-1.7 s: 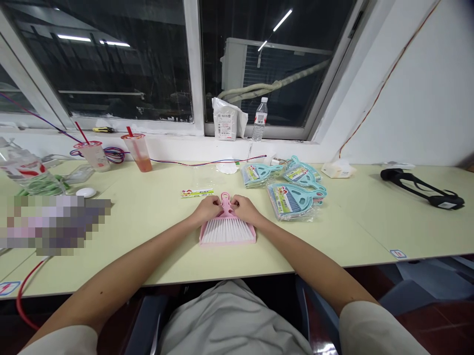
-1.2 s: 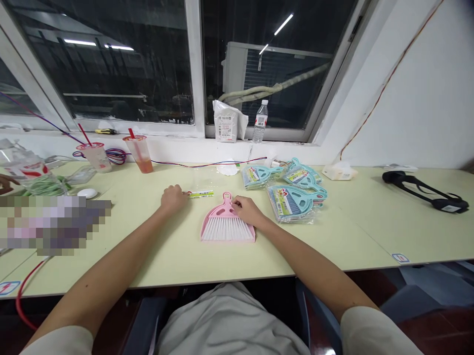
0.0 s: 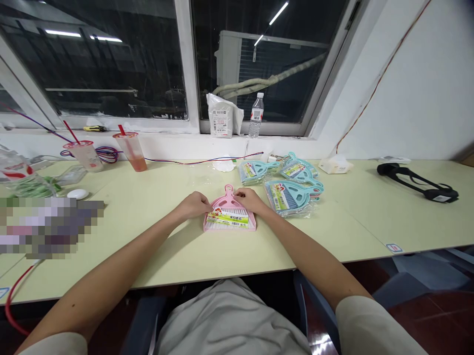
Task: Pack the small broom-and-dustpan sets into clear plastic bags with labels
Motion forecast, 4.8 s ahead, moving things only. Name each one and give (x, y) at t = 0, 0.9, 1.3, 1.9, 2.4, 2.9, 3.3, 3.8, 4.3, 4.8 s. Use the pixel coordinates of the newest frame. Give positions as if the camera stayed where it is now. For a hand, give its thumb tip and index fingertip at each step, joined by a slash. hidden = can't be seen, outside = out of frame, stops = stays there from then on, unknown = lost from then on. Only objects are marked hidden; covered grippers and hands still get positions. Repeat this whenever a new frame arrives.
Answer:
pink broom-and-dustpan set: (230, 211) (230, 211) (232, 211) (230, 212) (227, 214) (224, 202) (224, 192) (218, 189) (198, 182) (197, 185)
green and yellow paper label: (229, 218) (230, 218) (233, 220) (230, 218) (225, 220) (221, 207) (215, 195) (209, 191) (190, 184) (187, 187)
clear plastic bag: (201, 177) (201, 177) (201, 177) (201, 177) (201, 177) (208, 186) (213, 193) (219, 201) (222, 199) (234, 201)
left hand: (212, 210)/(208, 213) (213, 208)/(205, 211) (225, 221)/(225, 218) (209, 195)/(212, 194) (195, 190)/(196, 187) (207, 208)/(209, 206) (194, 184)/(200, 186) (199, 189)/(204, 187) (180, 184)/(185, 180) (178, 186)/(183, 183)
right hand: (234, 197)/(233, 199) (234, 197)/(233, 199) (234, 197)/(233, 199) (234, 198)/(233, 200) (236, 198)/(234, 200) (240, 190)/(240, 193) (240, 188)/(242, 188) (235, 186)/(236, 190) (235, 198)/(238, 197) (246, 187)/(247, 183)

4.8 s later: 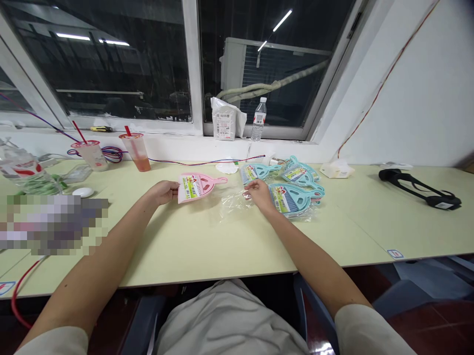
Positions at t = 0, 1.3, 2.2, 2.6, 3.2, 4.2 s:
pink broom-and-dustpan set: (199, 186) (202, 191) (210, 192) (207, 192) (211, 192) (221, 193)
green and yellow paper label: (190, 187) (193, 193) (200, 193) (198, 193) (202, 192) (212, 193)
clear plastic bag: (236, 202) (250, 179) (236, 191) (243, 189) (232, 193) (226, 195)
left hand: (181, 187)/(186, 184) (185, 190)/(191, 186) (192, 191)/(199, 188) (190, 191)/(197, 189) (194, 190)/(200, 188) (203, 187)/(208, 188)
right hand: (247, 190)/(249, 186) (265, 184)/(262, 166) (247, 188)/(247, 181) (252, 187)/(253, 173) (247, 190)/(246, 178) (245, 190)/(241, 182)

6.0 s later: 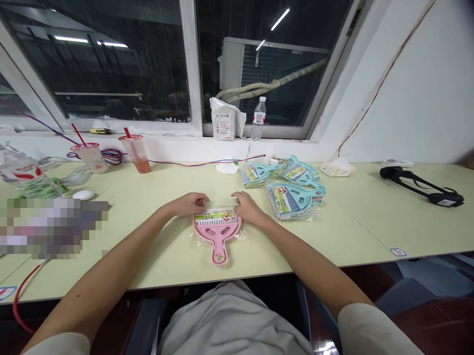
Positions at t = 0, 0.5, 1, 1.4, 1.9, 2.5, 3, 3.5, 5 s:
pink broom-and-dustpan set: (218, 229) (218, 228) (217, 229) (216, 231) (221, 229) (226, 218) (226, 215) (229, 215) (243, 204)
green and yellow paper label: (216, 216) (215, 214) (217, 216) (216, 216) (218, 216) (221, 207) (218, 207) (217, 217) (232, 207)
clear plastic bag: (218, 228) (218, 227) (217, 228) (217, 231) (221, 228) (226, 218) (225, 215) (228, 217) (243, 206)
left hand: (206, 212)/(211, 205) (196, 207)/(204, 207) (208, 209)/(203, 216) (207, 213)/(217, 218) (208, 210)/(204, 216) (205, 203)/(206, 204) (190, 194)/(191, 194) (191, 195)/(191, 196) (203, 194)/(204, 195)
right hand: (237, 207)/(230, 198) (237, 205)/(229, 209) (236, 207)/(233, 212) (223, 213)/(225, 212) (231, 207)/(233, 211) (238, 192)/(240, 201) (234, 204)/(241, 213) (249, 210)/(246, 209) (199, 248)/(197, 247)

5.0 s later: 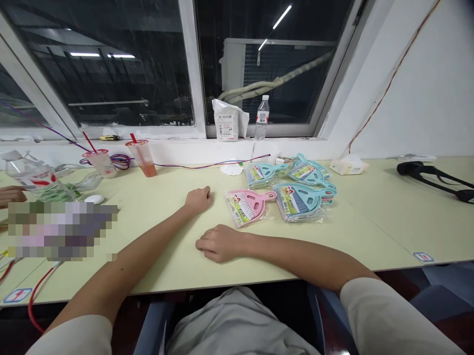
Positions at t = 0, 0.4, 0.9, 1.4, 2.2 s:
left hand: (209, 196)/(209, 197) (210, 192)/(211, 193) (209, 193)/(211, 193) (221, 198)/(231, 190) (213, 204)/(218, 208)
right hand: (204, 251)/(203, 250) (207, 248)/(204, 250) (208, 246)/(206, 249) (232, 206)/(229, 208) (242, 200)/(242, 200)

